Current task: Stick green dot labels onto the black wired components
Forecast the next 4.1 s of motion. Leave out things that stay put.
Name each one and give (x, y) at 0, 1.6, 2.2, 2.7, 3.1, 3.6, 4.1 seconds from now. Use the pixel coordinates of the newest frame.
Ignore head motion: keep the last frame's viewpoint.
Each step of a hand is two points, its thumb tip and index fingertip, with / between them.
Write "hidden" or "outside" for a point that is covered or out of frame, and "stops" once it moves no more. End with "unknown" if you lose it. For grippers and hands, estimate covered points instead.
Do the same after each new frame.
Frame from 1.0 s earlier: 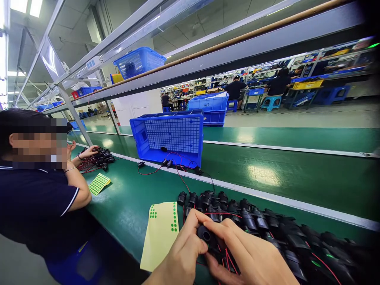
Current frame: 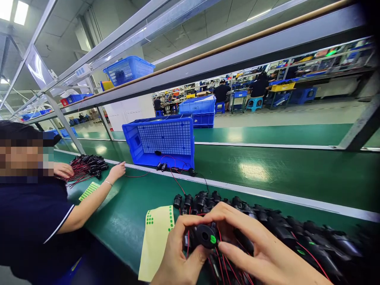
yellow sheet of green dot stickers: (156, 239) (156, 239) (161, 241) (169, 244) (170, 246) (167, 237) (167, 237)
black wired component: (205, 236) (194, 200) (187, 205) hidden hidden hidden hidden
black wired component: (191, 172) (191, 172) (191, 172) (191, 172) (191, 172) (191, 172) (190, 160)
left hand: (208, 244)/(202, 224) (169, 268)/(173, 256) (166, 213)/(160, 211) (174, 211)/(176, 212) (174, 213)/(178, 219) (184, 180)/(182, 175) (195, 160)/(194, 157)
right hand: (220, 237)/(202, 226) (189, 199)/(192, 196) (186, 207)/(185, 207) (186, 226)/(182, 229) (187, 229)/(183, 238) (202, 223)/(197, 235) (229, 201)/(230, 208)

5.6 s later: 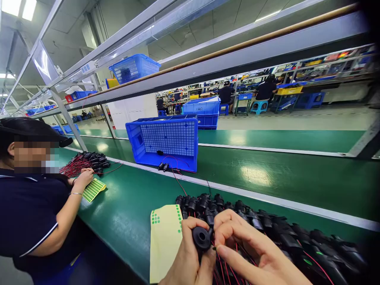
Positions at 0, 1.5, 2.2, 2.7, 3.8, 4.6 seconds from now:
black wired component: (202, 238) (207, 244) (200, 239) (200, 243) stops
left hand: (212, 243)/(206, 229) (218, 267)/(214, 246) (200, 247)/(207, 236) (200, 252)/(206, 238) (198, 257)/(204, 243) (200, 254)/(208, 240)
right hand: (216, 239)/(219, 255) (213, 250)/(200, 230) (210, 244)/(196, 227) (210, 245)/(196, 230) (209, 248)/(194, 233) (210, 249)/(192, 229)

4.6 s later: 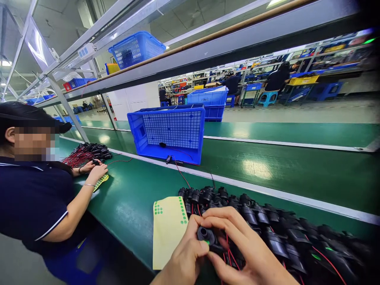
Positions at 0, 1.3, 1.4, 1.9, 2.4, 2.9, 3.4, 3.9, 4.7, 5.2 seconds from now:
yellow sheet of green dot stickers: (169, 230) (169, 230) (169, 230) (170, 231) (174, 236) (179, 243) (187, 250) (185, 247) (185, 249) (162, 227)
black wired component: (206, 237) (202, 204) (201, 203) (200, 215) (201, 208) hidden hidden hidden hidden hidden
left hand: (206, 247)/(214, 234) (169, 245)/(172, 248) (165, 224)/(167, 217) (168, 207)/(169, 200) (173, 209)/(168, 213) (181, 218)/(173, 219) (182, 229)/(179, 230) (181, 224)/(175, 226) (179, 224)/(174, 224) (167, 169)/(165, 169)
right hand: (216, 243)/(198, 223) (193, 206)/(196, 205) (191, 206)/(196, 204) (199, 221)/(190, 211) (196, 211)/(196, 206) (197, 214)/(193, 217) (198, 216)/(197, 221) (198, 220)/(192, 222) (198, 216)/(196, 225) (210, 207)/(209, 215)

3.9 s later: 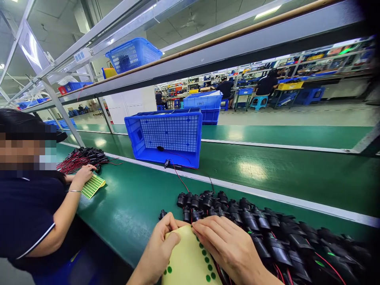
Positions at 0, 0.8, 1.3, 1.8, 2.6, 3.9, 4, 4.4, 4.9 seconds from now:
yellow sheet of green dot stickers: (189, 262) (188, 262) (163, 238) stops
black wired component: (167, 163) (167, 163) (167, 163) (172, 152) (240, 241) (221, 246) (221, 246) (221, 247) (217, 238)
left hand: (183, 235)/(176, 237) (180, 234)/(175, 234) (166, 174)/(164, 173) (176, 157)/(175, 151) (238, 252)/(253, 232) (235, 262)/(227, 249) (236, 263)/(227, 249) (233, 261)/(228, 245) (225, 261)/(226, 244)
right hand: (200, 230)/(194, 232) (200, 226)/(198, 236) (213, 216)/(212, 224) (235, 205)/(233, 205) (246, 256)/(251, 211) (237, 245)/(243, 264) (236, 244)/(242, 263) (238, 246)/(239, 256) (228, 248)/(209, 226)

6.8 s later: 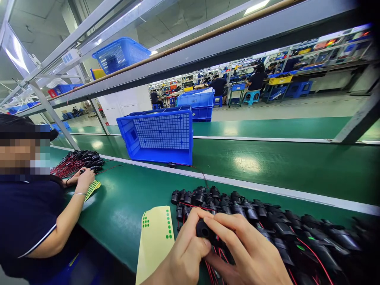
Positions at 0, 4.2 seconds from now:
yellow sheet of green dot stickers: (155, 239) (203, 233)
left hand: (207, 241)/(219, 223) (201, 212)/(184, 213)
right hand: (213, 234)/(201, 221) (228, 213)/(221, 218)

